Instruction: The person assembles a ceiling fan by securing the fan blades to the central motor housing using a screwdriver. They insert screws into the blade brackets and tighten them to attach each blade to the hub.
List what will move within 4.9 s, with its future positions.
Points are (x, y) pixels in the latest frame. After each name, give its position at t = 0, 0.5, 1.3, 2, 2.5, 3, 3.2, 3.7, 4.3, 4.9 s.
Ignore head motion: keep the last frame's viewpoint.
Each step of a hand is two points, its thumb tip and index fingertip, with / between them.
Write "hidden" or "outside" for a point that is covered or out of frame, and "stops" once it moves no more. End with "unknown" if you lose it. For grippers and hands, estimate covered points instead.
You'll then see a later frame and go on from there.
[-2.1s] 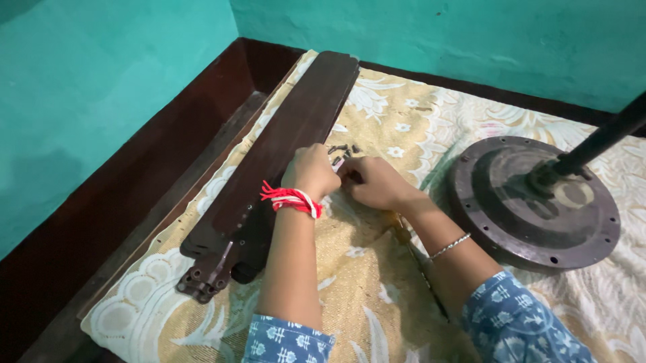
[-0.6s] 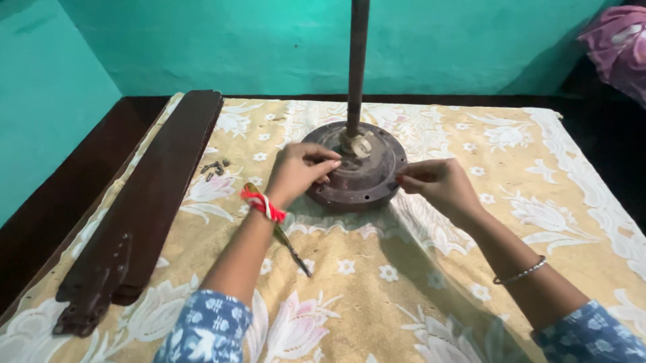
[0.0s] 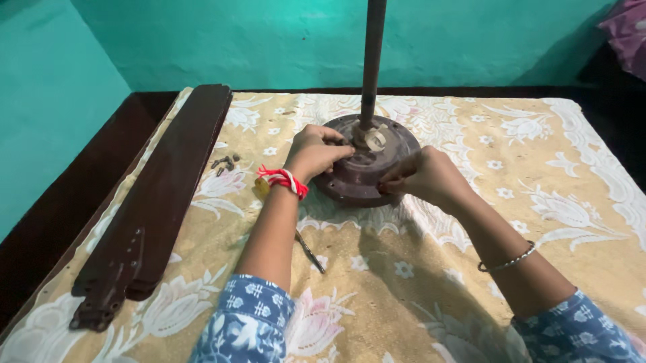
small metal screw: (345, 149) (345, 144) (343, 147) (385, 183) (383, 187) (386, 187) (385, 187) (385, 187) hidden hidden
left hand: (352, 150)/(343, 146) (348, 149)/(344, 148) (341, 146)/(346, 143) (385, 181)/(389, 171) (380, 184)/(382, 175) (380, 187)/(385, 176) (381, 184)/(385, 176) (379, 188)/(384, 178) (378, 185)/(387, 180) (340, 156)/(343, 144)
right hand: (389, 188)/(385, 179) (389, 186)/(383, 180) (391, 192)/(380, 181) (392, 195)/(384, 185) (393, 194)/(386, 184) (391, 194)/(389, 186) (392, 193)/(390, 184) (390, 193)/(387, 184) (391, 192)/(388, 183) (385, 166)/(381, 161)

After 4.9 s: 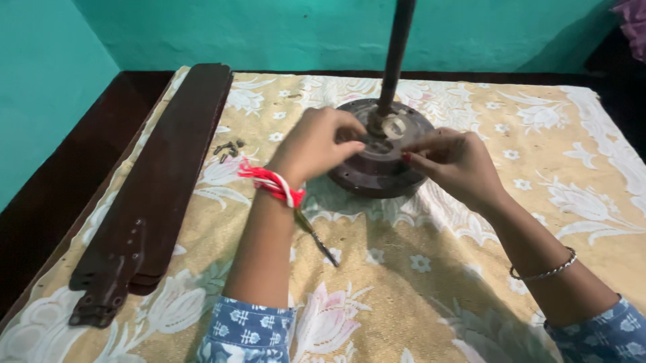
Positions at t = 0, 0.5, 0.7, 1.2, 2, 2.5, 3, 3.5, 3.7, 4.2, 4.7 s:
yellow-handled screwdriver: (304, 223) (284, 201) (278, 188) (251, 99) (457, 101) (449, 110) (458, 114) (457, 108) (459, 103) (478, 98) (469, 77)
small metal screw: hidden (398, 182) (398, 182) (403, 182) (411, 182) (408, 175) (408, 178) (409, 178) (410, 178) (409, 179) hidden
left hand: (360, 148)/(362, 134) (262, 163)/(254, 174) (271, 159)/(266, 168) (244, 71)/(202, 39) (449, 71)/(436, 2) (437, 81)/(420, 20) (466, 88)/(452, 22) (458, 82)/(450, 20) (467, 72)/(461, 4) (492, 85)/(504, 16) (484, 67)/(490, 13)
right hand: (408, 159)/(402, 153) (281, 210)/(291, 194) (273, 194)/(285, 182) (289, 124)/(289, 107) (416, 197)/(413, 179) (413, 189)/(411, 178) (414, 190)/(412, 179) (414, 190)/(413, 180) (413, 190)/(412, 178) (411, 191)/(411, 179) (407, 189)/(414, 179)

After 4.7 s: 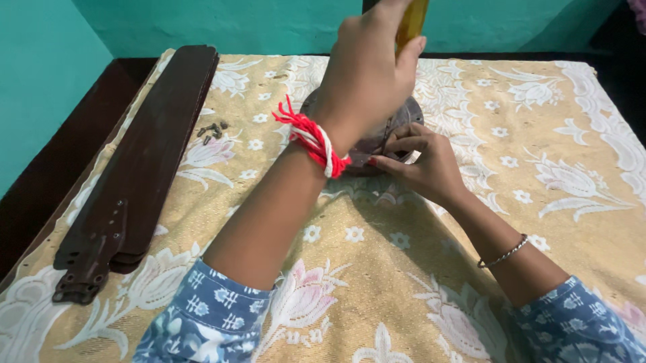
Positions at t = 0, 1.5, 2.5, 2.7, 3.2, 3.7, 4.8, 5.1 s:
yellow-handled screwdriver: (409, 40) (402, 74) (404, 72) (404, 90) (409, 76) (397, 105) (403, 101) (404, 100)
left hand: (433, 34)/outside (425, 30)/outside (443, 1)/outside (442, 1)/outside (446, 9)/outside outside outside/(422, 51) outside/(425, 56)
right hand: (378, 164)/(385, 154) (381, 169)/(381, 156) (382, 168)/(384, 155) (383, 168)/(383, 155) (383, 169)/(384, 158) (382, 169)/(385, 158) (384, 173)/(383, 159) (381, 179)/(376, 161)

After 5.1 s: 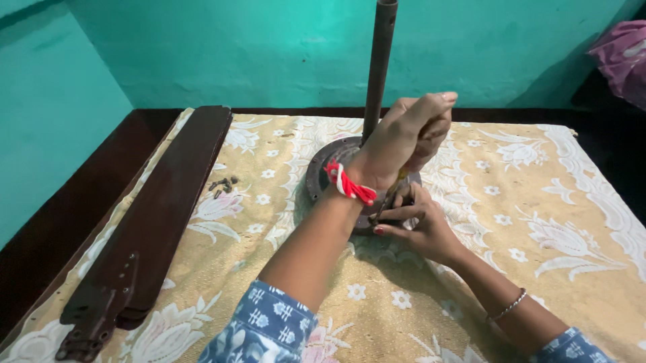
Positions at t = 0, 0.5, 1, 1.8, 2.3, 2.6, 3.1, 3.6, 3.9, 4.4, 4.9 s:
yellow-handled screwdriver: (399, 182) (392, 168) (384, 153) hidden hidden (336, 192) (262, 239) (248, 206) stops
small metal screw: (373, 221) (374, 220) (374, 219) hidden hidden hidden (362, 204) stops
left hand: (441, 94)/(417, 136) (411, 87)/(415, 134) (416, 96)/(396, 134) (391, 89)/(389, 131) (440, 117)/(419, 156) (282, 97)/(307, 124) (256, 189)/(252, 181) (312, 178)/(313, 180) (311, 178)/(317, 181) (320, 191)/(313, 193) (309, 187)/(311, 199)
right hand: (382, 235)/(377, 217) (382, 228)/(382, 214) (377, 237)/(373, 222) (375, 238)/(372, 221) (379, 230)/(377, 214) (386, 229)/(377, 213) (394, 208)/(407, 182) (399, 204)/(413, 186) (400, 205)/(405, 181) (424, 193)/(419, 190) (419, 193)/(412, 192)

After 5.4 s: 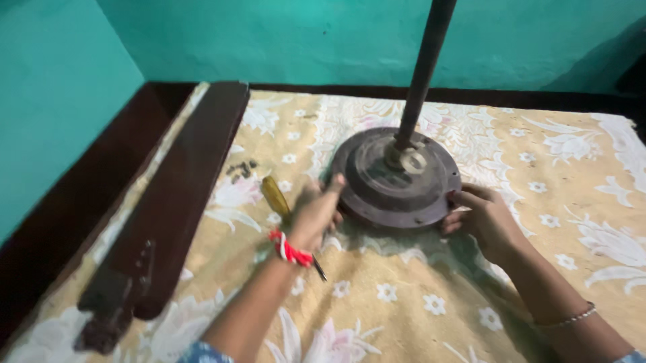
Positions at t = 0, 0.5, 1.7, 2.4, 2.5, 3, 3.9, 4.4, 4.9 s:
dark brown fan blade: (177, 192) (177, 192) (177, 192) (177, 192) (177, 192) (178, 173) (170, 174) (168, 109) (132, 21)
left hand: (340, 175)/(339, 193) (330, 174)/(323, 179) (329, 178)/(331, 192) (313, 164)/(304, 170) (273, 149)/(261, 145) (206, 171)/(178, 165) (209, 205)/(161, 168) (227, 160)/(140, 101) (257, 131)/(125, 44)
right hand: (454, 192)/(443, 189) (458, 199)/(447, 190) (442, 198)/(430, 188) (458, 194)/(465, 164) (423, 213)/(430, 171) (268, 202)/(265, 160) (211, 189)/(222, 160) (249, 164)/(232, 88) (275, 76)/(235, 16)

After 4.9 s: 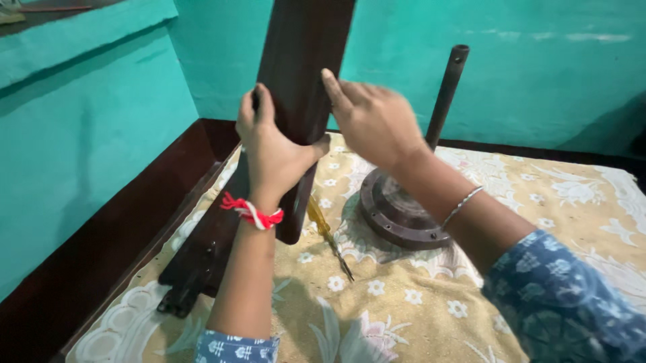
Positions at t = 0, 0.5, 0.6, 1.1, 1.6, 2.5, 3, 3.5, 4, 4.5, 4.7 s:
fan motor housing with downrod: (409, 207) (409, 207) (409, 207) (409, 207) (409, 207) (409, 207) (409, 207) (414, 195) (399, 186) (400, 188) (405, 180)
dark brown fan blade: (300, 76) (548, 49) (605, 62) outside (611, 260) (577, 246) (569, 244) (569, 243) (553, 227) (551, 230) (546, 229)
left hand: (325, 143)/(259, 87) (476, 142)/(443, 32) (505, 157)/(490, 40) (562, 253)/(581, 163) (541, 290)/(572, 229) (490, 254)/(498, 184) (432, 162)/(404, 143) (422, 154)/(417, 171) (416, 145)/(404, 153) (418, 148)/(403, 150) (441, 163)/(404, 130)
right hand: (344, 109)/(328, 75) (522, 78)/(528, 88) (567, 96)/(571, 106) (606, 233)/(604, 217) (545, 289)/(574, 233) (489, 233)/(503, 165) (487, 264)/(473, 193) (494, 263)/(472, 193) (476, 254)/(454, 189) (473, 258)/(450, 191) (471, 261)/(453, 186)

